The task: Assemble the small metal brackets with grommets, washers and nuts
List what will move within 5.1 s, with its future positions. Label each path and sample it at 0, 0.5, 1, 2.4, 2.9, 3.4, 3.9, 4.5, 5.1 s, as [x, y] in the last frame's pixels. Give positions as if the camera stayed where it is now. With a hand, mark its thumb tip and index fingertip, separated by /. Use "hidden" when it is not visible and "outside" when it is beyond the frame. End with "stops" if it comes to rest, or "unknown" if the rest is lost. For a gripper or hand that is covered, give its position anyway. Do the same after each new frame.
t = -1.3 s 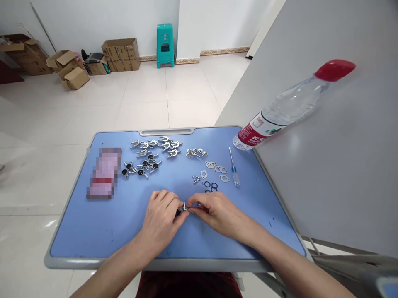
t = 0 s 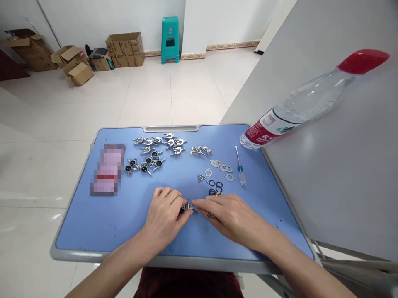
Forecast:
small purple-handled screwdriver: [208, 214] [203, 214] [204, 218] [208, 215] [213, 208] [221, 200] [218, 195] [212, 200] [208, 203]
right hand: [205, 205]/[192, 205] [203, 207]/[199, 215] [203, 203]/[196, 211] [203, 205]/[193, 207] [199, 205]/[198, 206] [209, 189]/[206, 194] [210, 197]/[206, 195] [205, 202]/[200, 204] [203, 205]/[196, 202]

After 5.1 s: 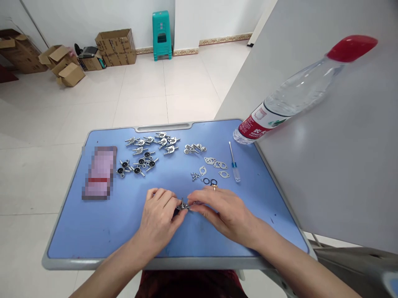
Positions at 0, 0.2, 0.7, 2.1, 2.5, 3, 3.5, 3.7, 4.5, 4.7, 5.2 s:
small purple-handled screwdriver: [200, 203] [199, 203] [196, 204] [194, 206] [195, 207] [210, 203] [209, 199] hidden hidden hidden hidden
tiny silver screw: hidden hidden hidden hidden hidden [190, 200] [190, 200] [189, 207] stops
right hand: [195, 205]/[188, 202] [199, 206]/[185, 204] [200, 207]/[182, 196] [194, 207]/[183, 200] [194, 208]/[188, 204] [200, 204]/[199, 205] [199, 198]/[194, 198] [194, 207]/[195, 212] [195, 208]/[199, 216] stops

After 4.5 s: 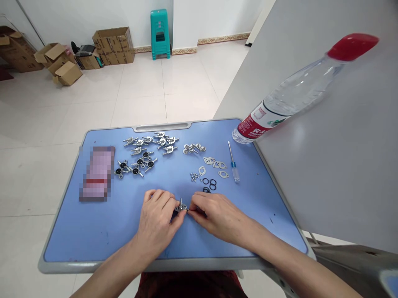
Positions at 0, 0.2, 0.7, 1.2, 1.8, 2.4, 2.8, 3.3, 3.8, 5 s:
small purple-handled screwdriver: hidden hidden hidden hidden [215, 180] [213, 182] [212, 183] [214, 183] hidden [199, 200]
tiny silver screw: hidden hidden hidden hidden hidden hidden [195, 181] [192, 188] [191, 188] [184, 206]
right hand: [194, 209]/[198, 217] [194, 210]/[196, 217] [192, 209]/[195, 216] [192, 210]/[194, 215] [208, 179]/[203, 182] [195, 186]/[193, 189] [200, 179]/[198, 184] [201, 182]/[200, 186] [195, 189]/[193, 190] [187, 203]/[186, 210]

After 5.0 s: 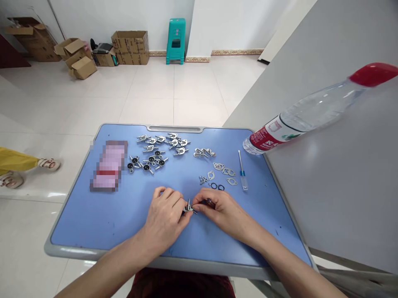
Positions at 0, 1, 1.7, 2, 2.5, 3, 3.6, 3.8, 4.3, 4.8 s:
small purple-handled screwdriver: [208, 202] [205, 205] [206, 206] [208, 205] [207, 209] [207, 210] [210, 207] [209, 205] [209, 213] [212, 208]

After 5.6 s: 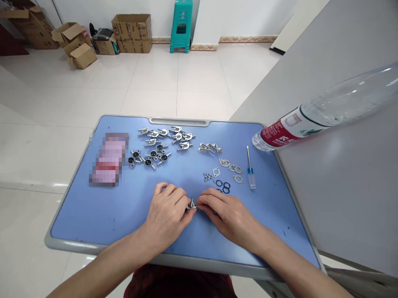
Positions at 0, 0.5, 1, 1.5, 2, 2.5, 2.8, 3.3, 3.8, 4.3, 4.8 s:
small purple-handled screwdriver: [213, 211] [212, 212] [211, 212] [215, 212] [212, 214] [215, 210] [216, 206] [217, 202] [216, 209] stops
right hand: [202, 203]/[197, 207] [207, 211]/[195, 212] [201, 205]/[193, 207] [201, 205]/[201, 209] [201, 204]/[197, 209] [202, 206]/[199, 211] [198, 203]/[193, 209] [200, 200]/[195, 207] [205, 201]/[196, 205] [205, 214]/[184, 201] [206, 202]/[198, 198]

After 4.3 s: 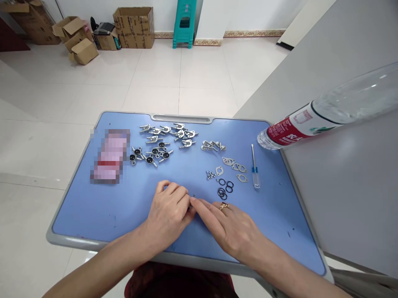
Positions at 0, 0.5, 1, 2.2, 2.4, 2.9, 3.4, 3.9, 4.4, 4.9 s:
small purple-handled screwdriver: [219, 207] [219, 207] [229, 200] [228, 206] [227, 206] [227, 211] [215, 212] [201, 209] [200, 208] [228, 196]
right hand: [208, 213]/[186, 200] [208, 201]/[200, 196] [218, 199]/[210, 191] [224, 208]/[212, 209] [219, 207]/[210, 209] [224, 213]/[212, 213] [217, 211]/[206, 212] [207, 205]/[202, 212] [206, 207]/[201, 212] [214, 197]/[210, 197]

